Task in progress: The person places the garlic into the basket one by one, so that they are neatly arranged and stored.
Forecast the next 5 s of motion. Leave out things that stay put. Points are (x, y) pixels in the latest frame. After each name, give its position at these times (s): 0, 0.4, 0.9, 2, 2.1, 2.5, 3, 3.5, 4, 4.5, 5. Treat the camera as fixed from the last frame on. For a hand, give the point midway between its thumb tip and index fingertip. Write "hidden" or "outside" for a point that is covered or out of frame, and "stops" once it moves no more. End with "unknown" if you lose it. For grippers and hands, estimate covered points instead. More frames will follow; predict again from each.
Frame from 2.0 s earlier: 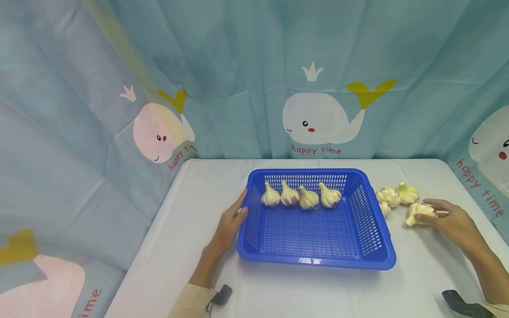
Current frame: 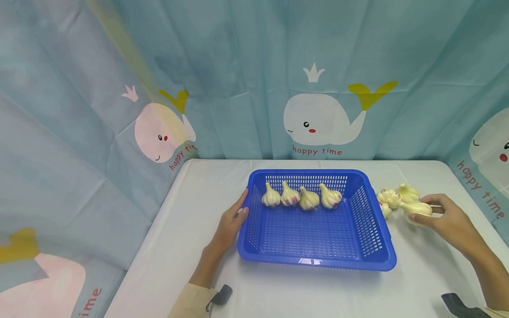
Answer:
white garlic bulb: (419, 211) (415, 207) (408, 202) (388, 182) (386, 180) (370, 174) (357, 170) (344, 170) (330, 174) (318, 180) (309, 186)
right hand: (416, 207) (411, 202) (405, 196) (387, 178) (384, 176) (371, 169) (357, 165) (342, 165) (327, 170) (314, 176) (305, 184)

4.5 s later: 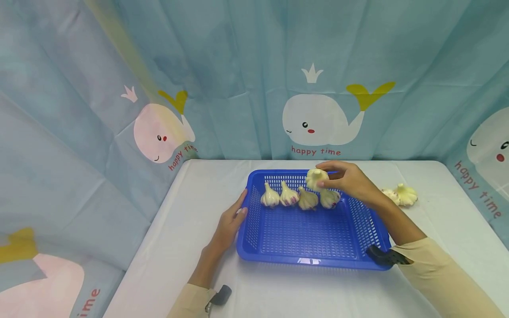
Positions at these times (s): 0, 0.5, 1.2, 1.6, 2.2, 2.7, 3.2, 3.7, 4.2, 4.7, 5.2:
white garlic bulb: (317, 180) (307, 186) (296, 193) (291, 197) (280, 204) (275, 208) (272, 212) (270, 213) stops
right hand: (313, 176) (303, 184) (293, 190) (288, 194) (276, 201) (271, 206) (270, 211) (268, 213) (266, 212) (267, 213) (269, 205)

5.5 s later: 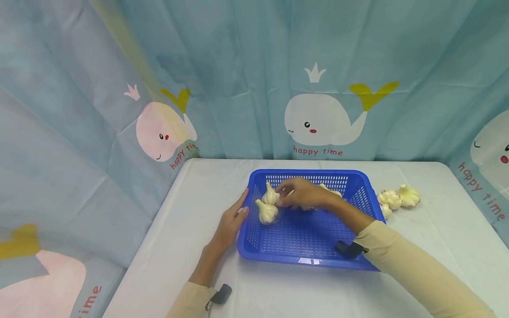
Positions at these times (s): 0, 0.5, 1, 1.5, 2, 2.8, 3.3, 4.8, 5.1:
right hand: (272, 200) (281, 194) (292, 190) (315, 187) (340, 186) (378, 189) (397, 188) (410, 194) (411, 195)

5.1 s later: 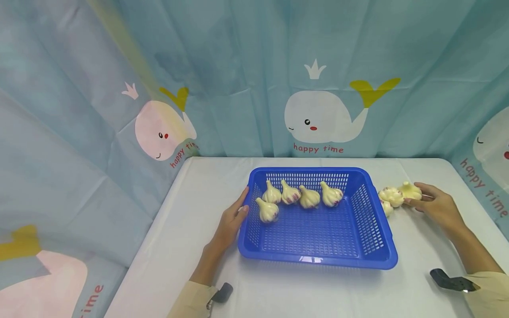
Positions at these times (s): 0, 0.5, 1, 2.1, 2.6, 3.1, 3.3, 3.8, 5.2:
white garlic bulb: (411, 193) (412, 193) (416, 191) (405, 176) (397, 171) (388, 166) (384, 164) (373, 159) (337, 157)
right hand: (412, 192) (415, 192) (422, 190) (409, 174) (400, 170) (390, 165) (386, 162) (377, 158) (336, 155)

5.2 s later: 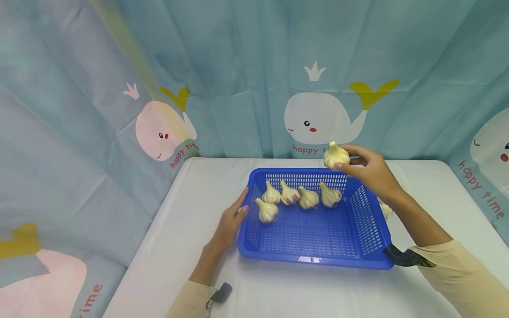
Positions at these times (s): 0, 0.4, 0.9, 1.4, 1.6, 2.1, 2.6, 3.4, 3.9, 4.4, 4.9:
white garlic bulb: (336, 157) (329, 161) (321, 166) (313, 176) (310, 179) (302, 188) (297, 195) (291, 205) (288, 208) (288, 211) (289, 213)
right hand: (335, 156) (326, 160) (318, 166) (309, 175) (306, 179) (298, 188) (293, 194) (286, 205) (285, 209) stops

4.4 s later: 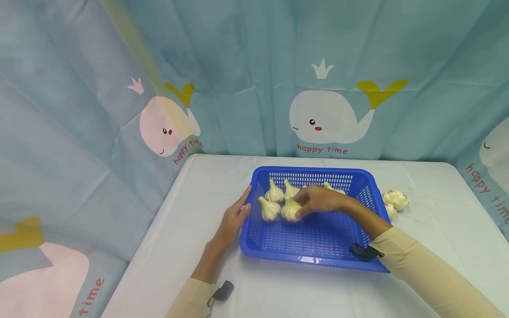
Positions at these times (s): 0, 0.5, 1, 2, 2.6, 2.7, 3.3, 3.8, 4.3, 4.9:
right hand: (289, 212) (289, 211) (291, 215) (293, 215) (294, 211) (295, 209) (303, 196) (318, 191) (340, 186) (366, 187)

